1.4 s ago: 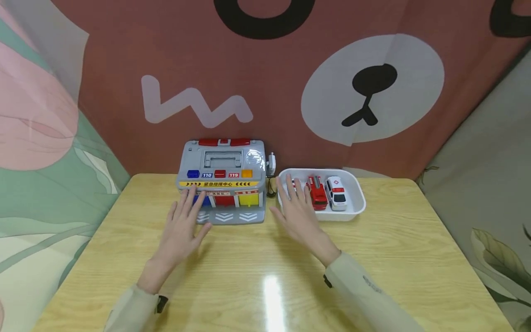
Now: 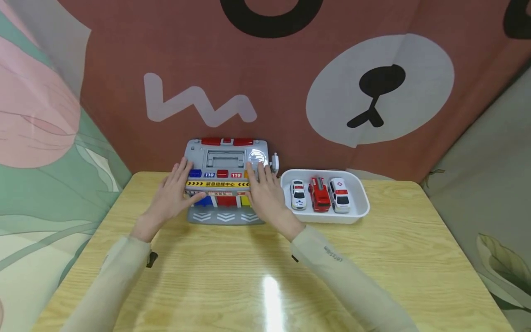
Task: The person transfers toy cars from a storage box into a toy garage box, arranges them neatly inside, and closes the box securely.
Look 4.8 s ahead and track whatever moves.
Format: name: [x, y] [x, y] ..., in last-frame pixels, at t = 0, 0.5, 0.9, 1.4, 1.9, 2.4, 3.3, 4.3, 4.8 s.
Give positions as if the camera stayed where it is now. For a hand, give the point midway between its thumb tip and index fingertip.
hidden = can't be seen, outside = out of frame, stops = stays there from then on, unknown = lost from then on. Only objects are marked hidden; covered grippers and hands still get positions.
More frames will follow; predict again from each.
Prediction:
right hand: [249, 177] [248, 176] [247, 177] [248, 177] [248, 177] [251, 178] [297, 174] [349, 184] [344, 190]

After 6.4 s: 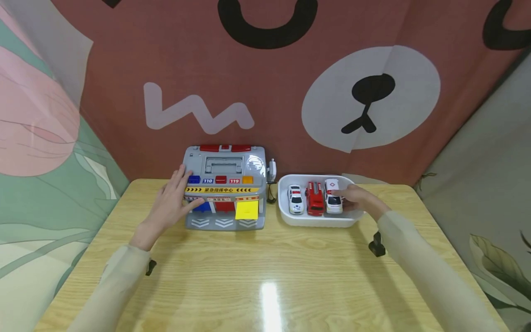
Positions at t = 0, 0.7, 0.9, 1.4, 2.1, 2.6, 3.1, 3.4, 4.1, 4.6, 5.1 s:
white toy ambulance: [334, 196] [334, 194] [333, 193] [329, 200] [312, 222] [301, 238] [277, 242] [266, 238] [251, 233] [248, 228] [246, 225]
right hand: [338, 193] [338, 194] [339, 194] [335, 201] [317, 225] [306, 240] [284, 246] [273, 242] [259, 236] [257, 230] [253, 227]

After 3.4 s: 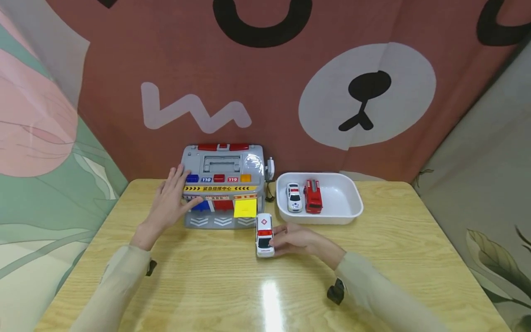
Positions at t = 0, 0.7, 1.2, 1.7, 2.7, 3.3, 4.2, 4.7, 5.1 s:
white toy ambulance: [265, 235] [249, 231] [246, 226] [245, 223] hidden hidden hidden hidden hidden
right hand: [272, 240] [258, 234] [255, 228] [251, 225] [258, 211] [260, 201] [269, 204] [268, 198] [247, 189]

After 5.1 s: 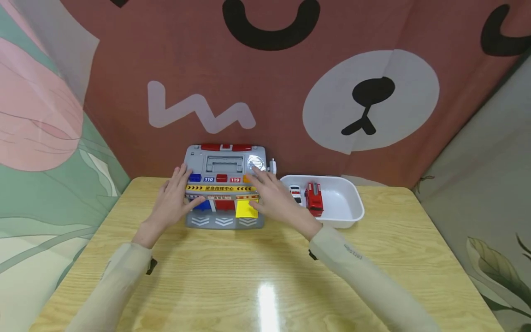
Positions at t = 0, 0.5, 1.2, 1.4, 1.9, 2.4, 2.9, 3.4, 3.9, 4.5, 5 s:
right hand: [249, 189] [239, 193] [243, 188] [244, 186] [245, 186] [245, 186] [236, 189] [234, 187] [220, 182] stops

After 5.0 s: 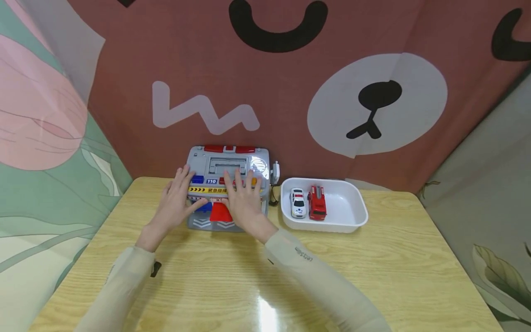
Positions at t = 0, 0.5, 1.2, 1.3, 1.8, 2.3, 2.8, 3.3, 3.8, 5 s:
red toy fire truck: [317, 203] [317, 203] [317, 203] [317, 203] [317, 203] [317, 203] [317, 203] [317, 203] [317, 203] [324, 193]
right hand: [224, 185] [225, 185] [239, 186] [246, 185] [280, 185] [309, 186] [329, 194] [328, 206] [323, 207] [329, 194]

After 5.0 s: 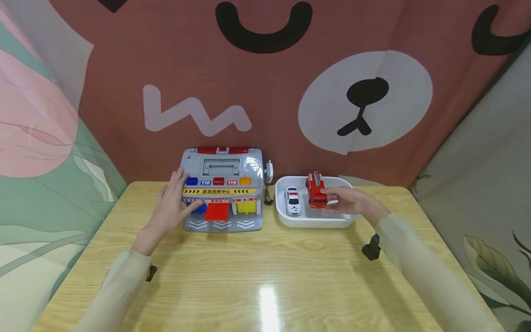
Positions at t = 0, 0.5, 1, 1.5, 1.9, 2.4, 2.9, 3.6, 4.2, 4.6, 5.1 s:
red toy fire truck: [316, 190] [308, 197] [293, 214] [269, 220] [248, 226] [230, 229] [220, 230] [218, 227] hidden hidden hidden
right hand: [322, 192] [313, 201] [298, 220] [273, 226] [253, 232] [234, 236] [225, 232] [227, 231] [229, 225] [229, 221] [235, 208]

